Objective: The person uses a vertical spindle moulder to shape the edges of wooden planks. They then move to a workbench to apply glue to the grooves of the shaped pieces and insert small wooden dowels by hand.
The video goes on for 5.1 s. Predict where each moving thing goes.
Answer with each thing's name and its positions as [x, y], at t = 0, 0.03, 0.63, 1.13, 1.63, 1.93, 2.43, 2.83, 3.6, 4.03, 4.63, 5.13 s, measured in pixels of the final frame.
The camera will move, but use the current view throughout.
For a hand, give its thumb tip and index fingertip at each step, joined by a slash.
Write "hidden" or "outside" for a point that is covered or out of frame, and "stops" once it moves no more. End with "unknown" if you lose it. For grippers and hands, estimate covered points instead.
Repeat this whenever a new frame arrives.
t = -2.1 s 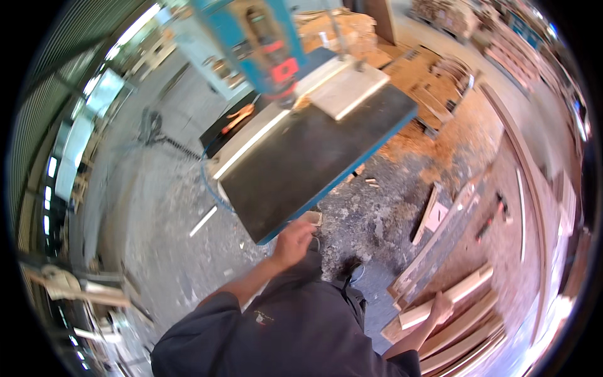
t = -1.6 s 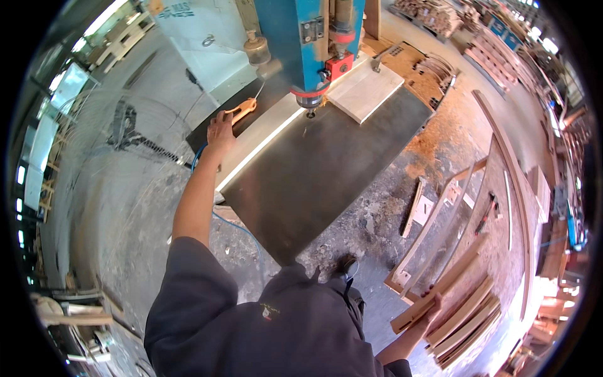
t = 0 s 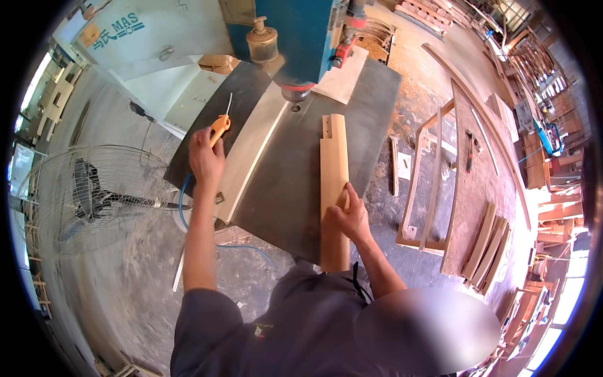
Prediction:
curved wooden plank with slotted ends: [334, 192] [331, 191] [289, 188] [264, 181] [269, 166] [273, 159] [276, 152] [278, 148] [275, 147] [274, 154] [271, 153] [270, 151]
left hand: [224, 143]/[213, 131] [229, 151]/[219, 137] [279, 262]/[279, 246] [250, 257]/[248, 240] [256, 230]/[252, 216] [263, 217]/[259, 202] [268, 204]/[265, 187] [270, 201]/[267, 185] [258, 205]/[244, 197] [262, 207]/[246, 202] [263, 198]/[239, 201] [262, 198]/[239, 202]
right hand: [333, 208]/[352, 185] [331, 208]/[348, 185] [297, 175]/[307, 156] [272, 172]/[283, 154] [278, 155]/[291, 138] [286, 144]/[297, 127] [290, 134]/[301, 118] [291, 132]/[302, 116] [323, 111]/[316, 100] [313, 106]/[304, 97] stops

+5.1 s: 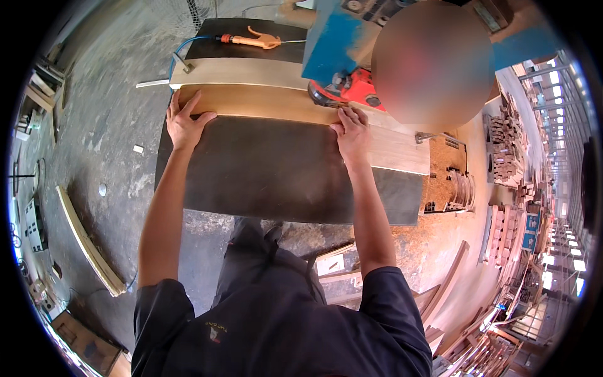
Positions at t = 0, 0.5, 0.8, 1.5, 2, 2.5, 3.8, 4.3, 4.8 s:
curved wooden plank with slotted ends: [261, 101] [261, 102] [260, 102] [259, 103] [260, 104] [259, 105] [259, 113] [260, 114] [264, 115]
left hand: [212, 114]/[199, 92] [211, 114]/[199, 91] [211, 115]/[199, 93] [212, 116]/[199, 94] [213, 116]/[199, 95] [213, 118]/[199, 96] [209, 126]/[197, 102] [205, 126]/[195, 103] [202, 130]/[192, 107]
right hand: [333, 125]/[340, 110] [335, 125]/[340, 111] [335, 125]/[340, 111] [335, 127]/[340, 113] [334, 128]/[340, 113] [335, 129]/[340, 115] [333, 139]/[340, 124] [332, 138]/[339, 126] [331, 140]/[335, 132]

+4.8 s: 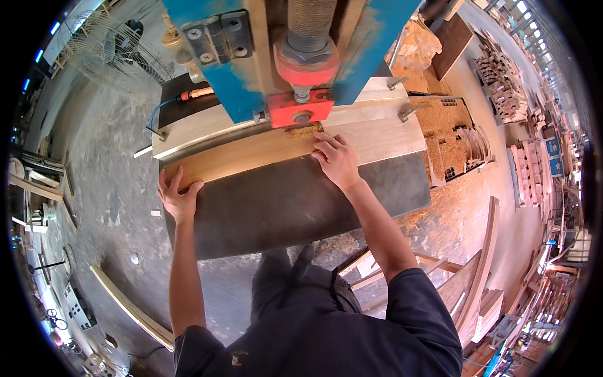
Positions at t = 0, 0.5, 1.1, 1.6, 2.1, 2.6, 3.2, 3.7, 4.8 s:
curved wooden plank with slotted ends: [245, 154] [241, 155] [240, 152] [242, 151] [240, 150] [241, 152] [240, 152] [240, 152] [247, 195]
left hand: [199, 185]/[182, 168] [200, 183]/[182, 168] [202, 180]/[183, 165] [202, 179]/[182, 164] [202, 177]/[183, 163] [203, 177]/[183, 163] [204, 177]/[184, 163] [203, 177]/[183, 162] [283, 204]/[279, 171]
right hand: [315, 153]/[316, 145] [318, 151]/[317, 138] [318, 148]/[317, 136] [317, 146]/[317, 133] [318, 145]/[318, 133] [319, 145]/[318, 133] [319, 145]/[318, 133] [319, 146]/[318, 134] [317, 199]/[313, 183]

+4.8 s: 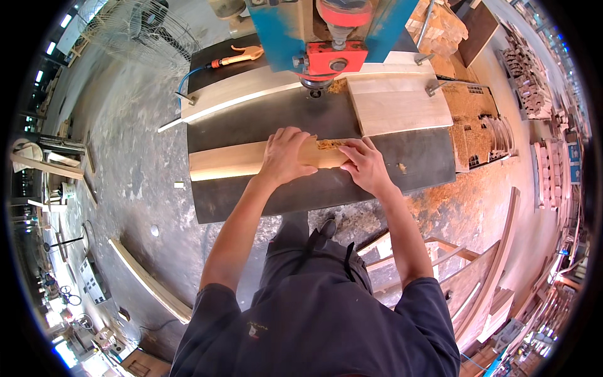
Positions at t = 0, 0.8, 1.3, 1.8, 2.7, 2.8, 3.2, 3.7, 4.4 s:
curved wooden plank with slotted ends: [275, 157] [271, 169] [274, 168] [274, 168] [275, 174] [273, 176] [257, 171] [271, 173] [286, 303]
left hand: [311, 168]/[308, 136] [316, 181]/[312, 149] [316, 182]/[309, 150] [316, 182]/[312, 152] [316, 188]/[318, 159] [312, 192]/[315, 162] [298, 188]/[299, 162] [290, 186]/[296, 162] [279, 317]/[308, 292]
right hand: [345, 165]/[342, 148] [323, 149]/[320, 148] [322, 149]/[320, 147] [320, 148]/[317, 147] [354, 185]/[359, 174] [353, 189]/[361, 176] [365, 190]/[370, 183] [332, 184]/[340, 173] [279, 310]/[313, 283]

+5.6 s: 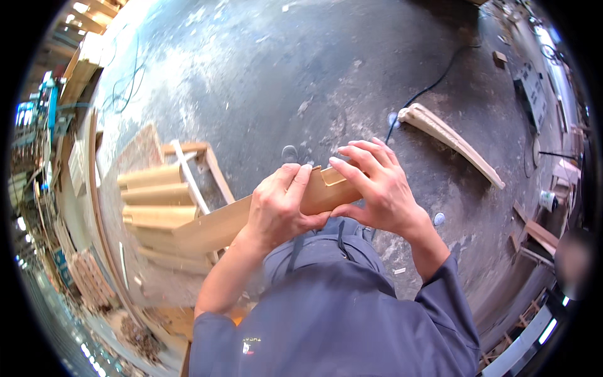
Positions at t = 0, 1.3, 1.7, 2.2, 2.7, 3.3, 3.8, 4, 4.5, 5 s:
curved wooden plank with slotted ends: [264, 209] outside outside outside hidden hidden outside stops
left hand: [323, 205]/[310, 167] [461, 6]/[470, 1] outside unknown
right hand: [340, 197]/[339, 165] [472, 6]/[471, 5] outside outside unknown

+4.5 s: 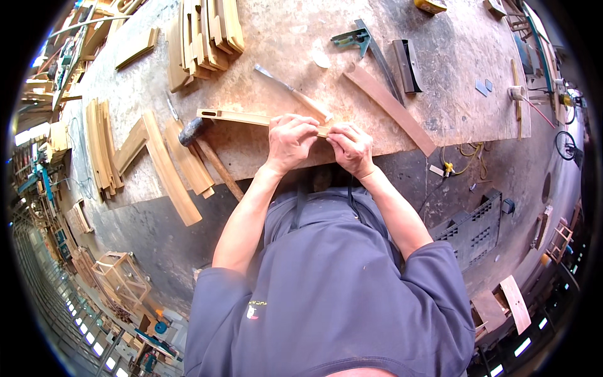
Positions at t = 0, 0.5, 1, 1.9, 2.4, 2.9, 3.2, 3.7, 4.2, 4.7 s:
curved wooden plank with slotted ends: [275, 122] [274, 123] [279, 127] [286, 126] stops
small white glue bottle: [321, 58] [321, 58] [321, 58] [321, 58] [321, 58] [335, 71] [351, 165] [344, 164] [344, 164] [350, 168]
left hand: [315, 137]/[316, 131] [319, 137]/[315, 124] [320, 141]/[316, 126] [319, 150]/[324, 121] [316, 155]/[326, 124] [319, 157]/[321, 125] [320, 153]/[323, 123] [321, 151]/[320, 129] [320, 152]/[320, 127] [320, 153]/[318, 134]
right hand: [330, 137]/[332, 137] [330, 139]/[331, 139] [340, 148]/[344, 128] [345, 147]/[342, 132] [338, 88]/[344, 62] [334, 81]/[338, 72] [354, 175]/[357, 159] [348, 171]/[350, 157] [350, 171]/[349, 157] [351, 175]/[353, 165]

